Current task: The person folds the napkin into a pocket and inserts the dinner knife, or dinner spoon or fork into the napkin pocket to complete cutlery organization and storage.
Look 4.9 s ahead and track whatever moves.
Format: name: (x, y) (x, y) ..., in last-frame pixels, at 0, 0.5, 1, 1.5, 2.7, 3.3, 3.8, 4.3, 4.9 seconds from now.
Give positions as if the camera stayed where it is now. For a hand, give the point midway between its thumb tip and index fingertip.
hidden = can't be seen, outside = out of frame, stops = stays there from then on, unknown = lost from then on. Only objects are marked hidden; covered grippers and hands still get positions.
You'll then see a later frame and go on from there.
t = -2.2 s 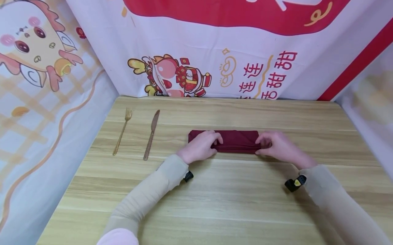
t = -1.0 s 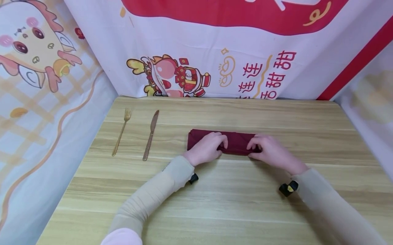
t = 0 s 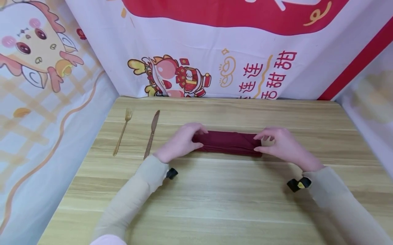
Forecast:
burgundy cloth napkin: (225, 143) (225, 142) (224, 142) (225, 142) (224, 138) (225, 134) (226, 127) (226, 127) (224, 132)
left hand: (203, 139) (194, 148) (194, 149) (194, 147) (195, 140) (194, 129) (192, 122) stops
right hand: (251, 145) (248, 152) (248, 153) (249, 152) (251, 145) (253, 133) (255, 125) (255, 122) (252, 124)

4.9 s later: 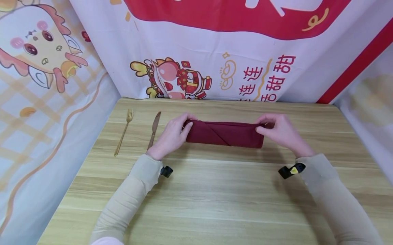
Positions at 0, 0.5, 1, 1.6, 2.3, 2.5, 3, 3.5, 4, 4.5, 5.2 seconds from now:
burgundy cloth napkin: (225, 134) (223, 144) (223, 146) (222, 145) (222, 145) (223, 145) (223, 145) (223, 145) (222, 144) stops
left hand: (192, 121) (192, 130) (191, 130) (185, 134) (187, 152) (188, 151) (185, 152) (193, 143) (198, 151) (203, 155) (213, 169)
right hand: (252, 126) (248, 134) (245, 133) (249, 132) (249, 141) (249, 143) (251, 142) (250, 137) (238, 146) (238, 148) unknown

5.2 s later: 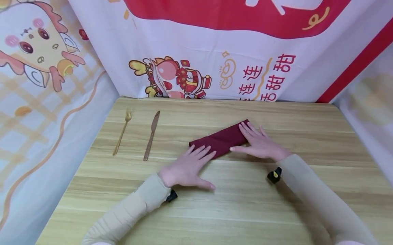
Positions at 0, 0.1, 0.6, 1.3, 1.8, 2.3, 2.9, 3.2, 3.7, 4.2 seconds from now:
left hand: (212, 168) (215, 173) (222, 175) (215, 165) (223, 180) (223, 174) (165, 127) (142, 123) (127, 129) (121, 133)

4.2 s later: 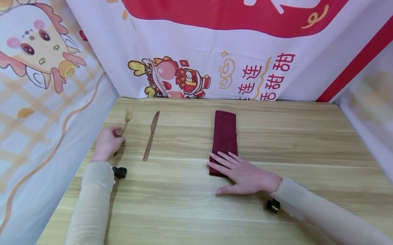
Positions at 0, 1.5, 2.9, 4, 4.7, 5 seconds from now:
gold fork: (123, 131) (130, 121) (182, 122) (223, 124) (232, 127) (246, 117)
left hand: (121, 133) (127, 125) (177, 127) (215, 136) (224, 138) (227, 146)

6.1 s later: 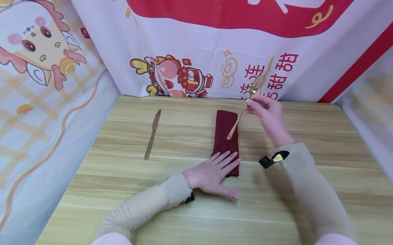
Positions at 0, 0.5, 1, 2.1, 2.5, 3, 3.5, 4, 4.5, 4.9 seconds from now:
gold fork: (245, 108) (231, 116) (227, 122) (220, 135) stops
right hand: (244, 100) (230, 107) (225, 116) (217, 134) (223, 126) (235, 108) (231, 124) (211, 162) unknown

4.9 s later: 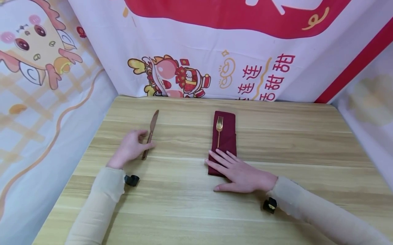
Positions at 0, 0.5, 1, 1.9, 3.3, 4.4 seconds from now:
copper dinner knife: (150, 135) (160, 135) (162, 136) (176, 123) (223, 131) (268, 108)
left hand: (148, 137) (152, 140) (155, 142) (169, 133) (213, 143) (228, 165)

